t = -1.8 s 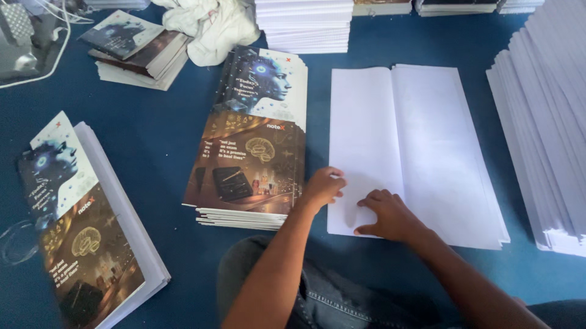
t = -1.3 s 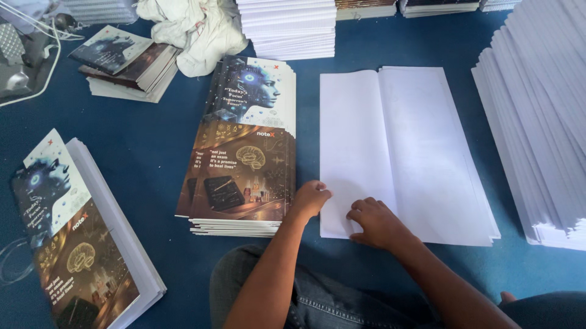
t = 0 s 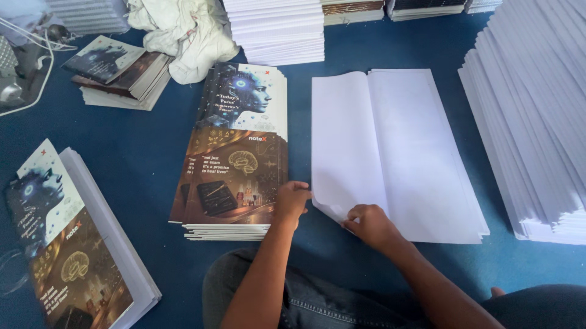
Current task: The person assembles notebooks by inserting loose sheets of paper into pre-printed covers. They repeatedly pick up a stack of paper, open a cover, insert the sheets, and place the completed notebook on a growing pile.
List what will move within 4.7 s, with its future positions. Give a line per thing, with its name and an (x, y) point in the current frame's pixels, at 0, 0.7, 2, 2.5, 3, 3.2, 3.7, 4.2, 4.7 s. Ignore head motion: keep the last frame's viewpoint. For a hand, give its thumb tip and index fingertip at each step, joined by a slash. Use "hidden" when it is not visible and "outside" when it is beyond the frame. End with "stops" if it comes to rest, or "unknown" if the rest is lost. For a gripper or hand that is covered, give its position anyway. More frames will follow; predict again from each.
white index sheet: (381, 155) (387, 153) (409, 149) stops
left hand: (311, 191)/(308, 187) (322, 196)/(314, 184) (365, 186)/(359, 179) (492, 166)/(485, 162) outside outside outside outside outside
right hand: (344, 225)/(349, 222) (357, 211)/(359, 210) outside outside outside outside outside outside outside

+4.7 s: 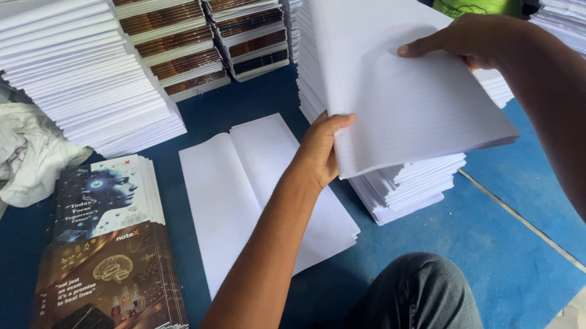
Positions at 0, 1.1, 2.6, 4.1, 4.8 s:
white index sheet: (255, 196) (255, 196) (239, 201) (236, 190) (277, 193)
folded bundle of ruled paper: (398, 78) (290, 144) (279, 178) (293, 184) hidden
left hand: (353, 116)/(356, 108) (247, 246)/(237, 238) (209, 264)/(206, 265) (255, 216)/(266, 220) (250, 206)/(238, 200)
right hand: (405, 58)/(430, 48) (302, 144)/(305, 126) (288, 176)/(295, 161) (296, 184)/(302, 173) (294, 180)/(300, 176)

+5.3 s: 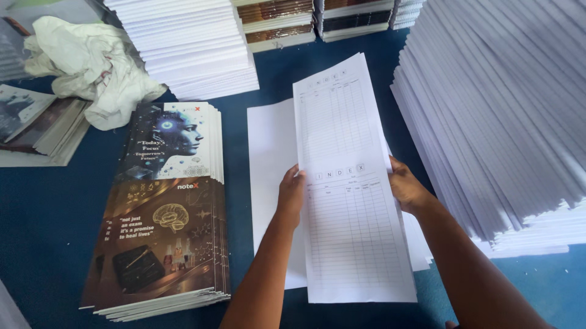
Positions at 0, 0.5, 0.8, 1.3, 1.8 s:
left hand: (303, 173)/(303, 167) (301, 175)/(297, 161) (298, 172)/(292, 159) (297, 168)/(293, 155) (298, 166)/(295, 154)
right hand: (373, 170)/(370, 158) (368, 160)/(365, 148) stops

